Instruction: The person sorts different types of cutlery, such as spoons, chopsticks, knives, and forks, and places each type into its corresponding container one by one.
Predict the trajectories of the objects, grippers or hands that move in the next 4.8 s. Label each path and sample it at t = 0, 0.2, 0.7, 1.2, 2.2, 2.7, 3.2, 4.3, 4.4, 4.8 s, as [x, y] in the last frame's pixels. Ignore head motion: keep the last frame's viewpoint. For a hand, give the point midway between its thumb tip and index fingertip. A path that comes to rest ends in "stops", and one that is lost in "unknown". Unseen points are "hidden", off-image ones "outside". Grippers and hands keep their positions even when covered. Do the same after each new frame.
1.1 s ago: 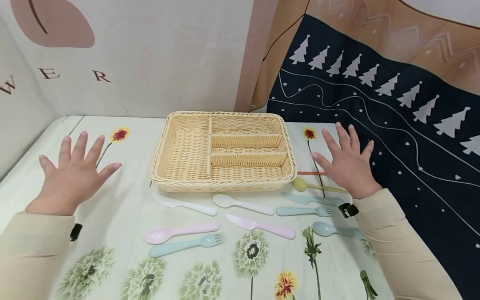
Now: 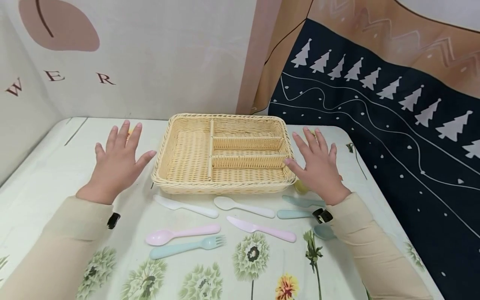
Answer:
light blue plastic fork: [188, 246] [188, 246] [188, 246] [188, 246] [188, 246] [188, 246] [179, 249] [184, 240] [188, 238] [195, 227]
right hand: [283, 147] [274, 148] [251, 157] [220, 175] [172, 228] [168, 247] [172, 252] [182, 239] [183, 237] [190, 227]

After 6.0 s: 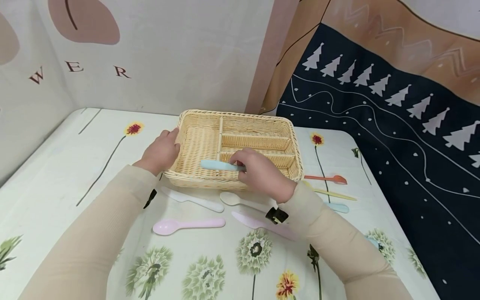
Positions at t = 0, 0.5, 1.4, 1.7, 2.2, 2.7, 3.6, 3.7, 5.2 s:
light blue plastic fork: [236, 167] [249, 160] [252, 170] [252, 173] stops
right hand: [229, 170] [241, 161] [246, 171] [245, 174] [244, 174] [247, 166] [271, 150] [275, 151] [307, 164]

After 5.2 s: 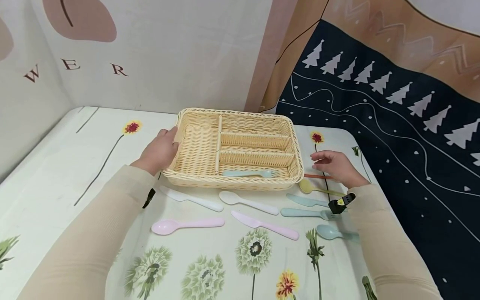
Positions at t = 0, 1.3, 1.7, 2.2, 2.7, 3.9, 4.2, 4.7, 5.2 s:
thin orange plastic fork: [324, 177] [319, 176] [318, 177] [318, 176] [321, 159] [295, 137] [281, 138] [256, 144] [241, 152]
right hand: [307, 162] [308, 179] [308, 180] [307, 178] [314, 161] [290, 141] [278, 140] [258, 147] [247, 156]

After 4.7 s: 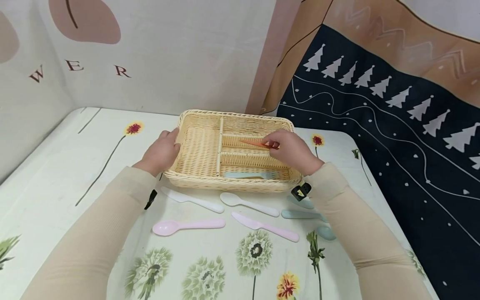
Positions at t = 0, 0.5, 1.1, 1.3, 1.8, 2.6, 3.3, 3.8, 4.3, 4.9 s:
thin orange plastic fork: [263, 145] [250, 154] [244, 162] [245, 165] [245, 170] hidden hidden hidden hidden hidden
right hand: [260, 148] [248, 158] [241, 164] [241, 166] [239, 172] [240, 171] [255, 160] [271, 158] [284, 164] [287, 172]

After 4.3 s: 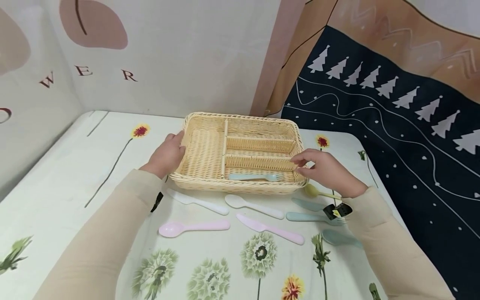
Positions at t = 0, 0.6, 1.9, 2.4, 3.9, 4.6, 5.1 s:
light blue plastic fork: [315, 218] [315, 218] [315, 218] [315, 218] [314, 217] [314, 206] [313, 188]
right hand: [289, 166] [291, 175] [299, 199] [298, 210] [299, 217] [298, 207] [294, 188]

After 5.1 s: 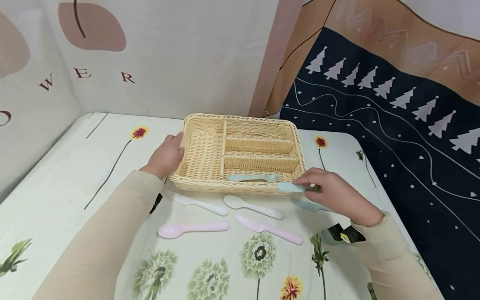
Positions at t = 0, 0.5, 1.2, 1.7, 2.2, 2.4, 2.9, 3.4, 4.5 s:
light blue plastic fork: [311, 188] [294, 175] [273, 166] [263, 166] [259, 171] [258, 173] [256, 175] stops
right hand: [293, 189] [278, 175] [257, 166] [248, 167] [244, 172] [244, 173] [241, 176] [242, 173] [248, 172]

